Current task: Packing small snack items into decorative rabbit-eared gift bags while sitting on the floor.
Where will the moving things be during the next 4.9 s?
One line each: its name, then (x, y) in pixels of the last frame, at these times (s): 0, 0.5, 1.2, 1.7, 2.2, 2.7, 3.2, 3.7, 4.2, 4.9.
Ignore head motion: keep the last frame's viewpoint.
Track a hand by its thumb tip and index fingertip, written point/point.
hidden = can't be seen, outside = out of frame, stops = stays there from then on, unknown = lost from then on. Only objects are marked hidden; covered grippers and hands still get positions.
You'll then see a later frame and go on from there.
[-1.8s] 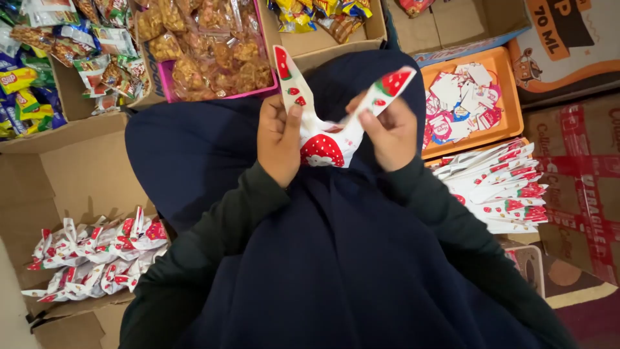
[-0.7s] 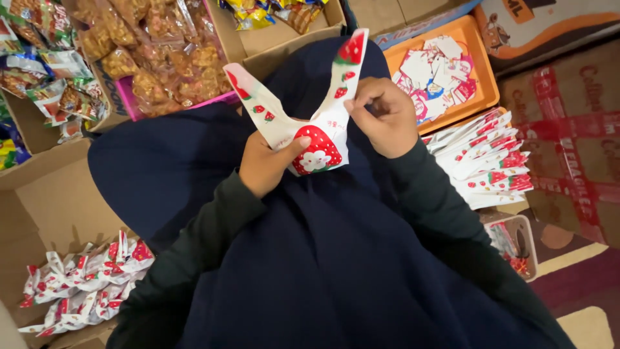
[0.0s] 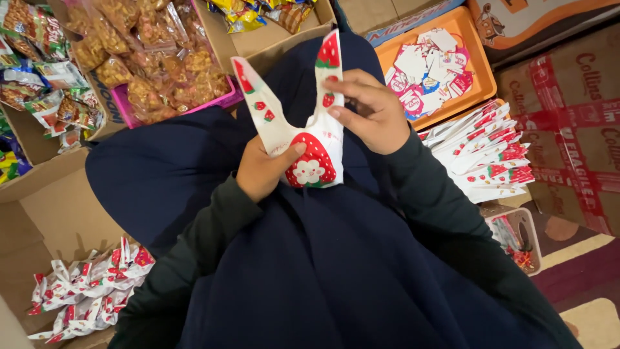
strawberry-print rabbit-eared gift bag: (307, 152) (306, 153) (301, 139) (303, 139) (301, 137) (284, 134) (264, 154) (229, 174) (228, 190) (219, 206)
pink birthday gift tag: hidden hidden hidden hidden (390, 84) (404, 71) (357, 55) (284, 106) (267, 173) (250, 168)
left hand: (306, 146)/(299, 137) (297, 149)/(296, 136) (301, 136)/(294, 125) (304, 137)/(299, 125) (303, 135)/(297, 123) (281, 140)/(283, 122) (252, 170)/(246, 146) (226, 181)/(221, 171) (231, 193)/(224, 182) (227, 205)/(219, 195)
right hand: (325, 111)/(323, 83) (336, 111)/(325, 70) (395, 105)/(401, 97) (389, 101)/(396, 97) (384, 89)/(387, 90) (428, 52)/(427, 47) (376, 80)/(375, 45) (305, 128)/(277, 100) (265, 158)/(259, 150) (254, 167)/(237, 163)

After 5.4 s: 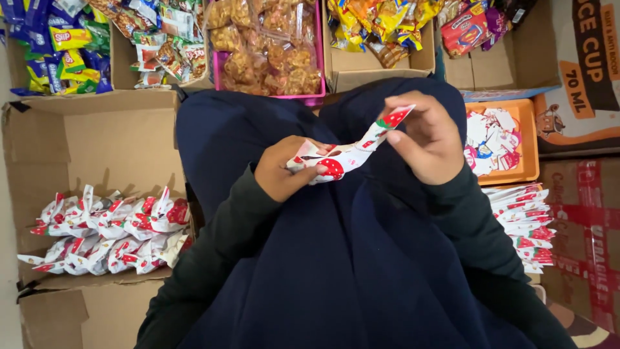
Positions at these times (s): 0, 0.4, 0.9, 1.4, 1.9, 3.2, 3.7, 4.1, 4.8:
strawberry-print rabbit-eared gift bag: (332, 162) (322, 158) (320, 149) (323, 155) (318, 160) (314, 166) (314, 165) (315, 164) (326, 163)
pink birthday gift tag: (378, 136) (367, 138) (365, 137) (345, 171) (339, 166) (347, 174) (348, 171) (347, 171) (350, 179)
left hand: (323, 169)/(320, 158) (320, 158)/(317, 144) (320, 151)/(314, 136) (325, 160)/(318, 145) (322, 163)/(317, 145) (284, 134)/(290, 116) (284, 134)/(267, 112) (289, 135)/(288, 109) (325, 165)/(297, 101)
right hand: (387, 138)/(390, 101) (359, 159)/(355, 122) (370, 154)/(365, 97) (360, 152)/(356, 136) (353, 150)/(358, 105) (344, 150)/(335, 107) (337, 137)/(339, 111) (333, 143)/(329, 118) (331, 147)/(334, 162)

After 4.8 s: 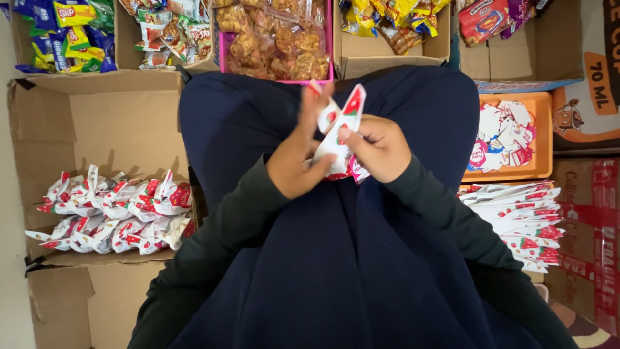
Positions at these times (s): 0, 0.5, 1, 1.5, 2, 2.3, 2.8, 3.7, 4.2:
strawberry-print rabbit-eared gift bag: (334, 153) (332, 154) (325, 158) (331, 164) (319, 152) (317, 148) (319, 150) (331, 145) (320, 154)
pink birthday gift tag: (358, 171) (359, 165) (358, 166) hidden hidden hidden (348, 174) (352, 172) (334, 167)
left hand: (333, 155)/(308, 87) (314, 134)/(318, 92) (313, 134)/(287, 77) (305, 122)/(325, 106) (316, 131)/(306, 90) (296, 114)/(281, 79) (334, 141)/(331, 113) (341, 148)/(331, 151) (305, 114)/(319, 125)
right hand: (340, 136)/(342, 152) (348, 135)/(338, 126) (346, 147)/(336, 135) (339, 152)/(333, 148) (331, 161)/(317, 156) (332, 171)/(321, 171) (333, 159)/(325, 153) (333, 141)/(349, 81) (327, 164)/(317, 117)

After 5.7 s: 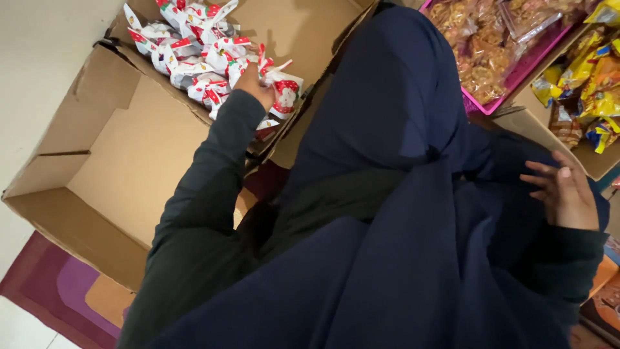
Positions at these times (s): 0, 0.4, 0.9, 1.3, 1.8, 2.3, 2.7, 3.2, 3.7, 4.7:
pink birthday gift tag: hidden (293, 88) (286, 102) hidden hidden hidden hidden hidden hidden hidden
strawberry-print rabbit-eared gift bag: hidden hidden hidden hidden (500, 311) (500, 311) (498, 308) outside outside (488, 98)
left hand: (266, 87)/(261, 72) (282, 94)/(270, 77) (289, 102)/(280, 89) (297, 49)/(288, 24) outside (415, 14)/(412, 9) (418, 12)/(411, 8) (427, 7)/(409, 3) (465, 48)/(468, 34) (461, 100)/(462, 88)
right hand: (566, 169)/(556, 151) (562, 168)/(554, 151) (579, 169)/(581, 151) outside outside (520, 309)/(518, 314) (477, 300)/(478, 300) (586, 317)/(600, 313) (578, 201)/(581, 190) (472, 97)/(469, 100)

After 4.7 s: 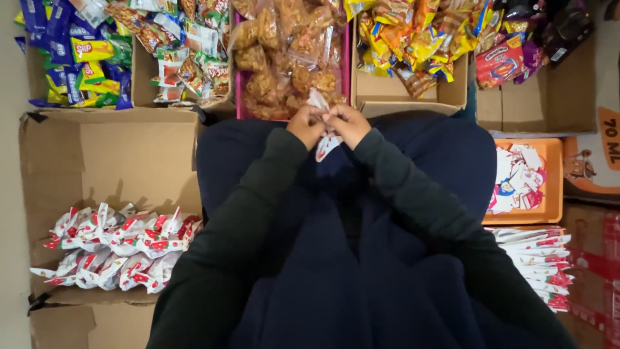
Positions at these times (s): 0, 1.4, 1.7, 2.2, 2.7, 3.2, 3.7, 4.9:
strawberry-print rabbit-eared gift bag: (323, 121) (355, 23) (346, 88) (351, 130) (343, 127) (340, 159) (341, 156) (324, 163)
left hand: (326, 122)/(322, 113) outside (318, 103)/(318, 88) (338, 156)/(351, 130) (338, 135)/(345, 125) (335, 161)/(330, 137) (340, 165)/(350, 122) (325, 151)/(340, 138)
right hand: (327, 118)/(329, 120) (364, 11)/(356, 8) (331, 122)/(328, 120) (349, 160)/(349, 155) (348, 139)/(355, 130) (349, 155)/(350, 152) (341, 160)/(353, 159) (341, 185)/(340, 181)

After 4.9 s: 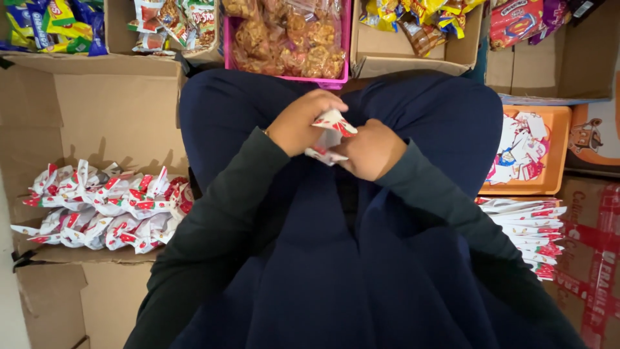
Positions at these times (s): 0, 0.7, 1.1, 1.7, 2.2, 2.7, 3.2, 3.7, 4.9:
strawberry-print rabbit-eared gift bag: (330, 136) (324, 122) (255, 70) (264, 60) (265, 66) (288, 98) (291, 135) (300, 152) (296, 143)
clear packet of brown crackers: hidden (322, 64) (322, 64) (318, 55) (332, 40) (338, 94) (320, 140) hidden hidden
left hand: (328, 122)/(346, 109) (321, 102)/(334, 88) (240, 48)/(241, 21) (248, 39)/(237, 11) (252, 42)/(245, 15) (280, 66)/(285, 35) (281, 121)/(293, 93) (284, 133)/(308, 102) (273, 121)/(289, 101)
right hand: (343, 159)/(342, 156) (342, 161)/(327, 148) (335, 45)/(328, 32) (312, 56)/(326, 34) (350, 39)/(352, 29) (369, 96)/(347, 67) (321, 152)/(318, 129) (306, 159)/(308, 147) (303, 159)/(287, 150)

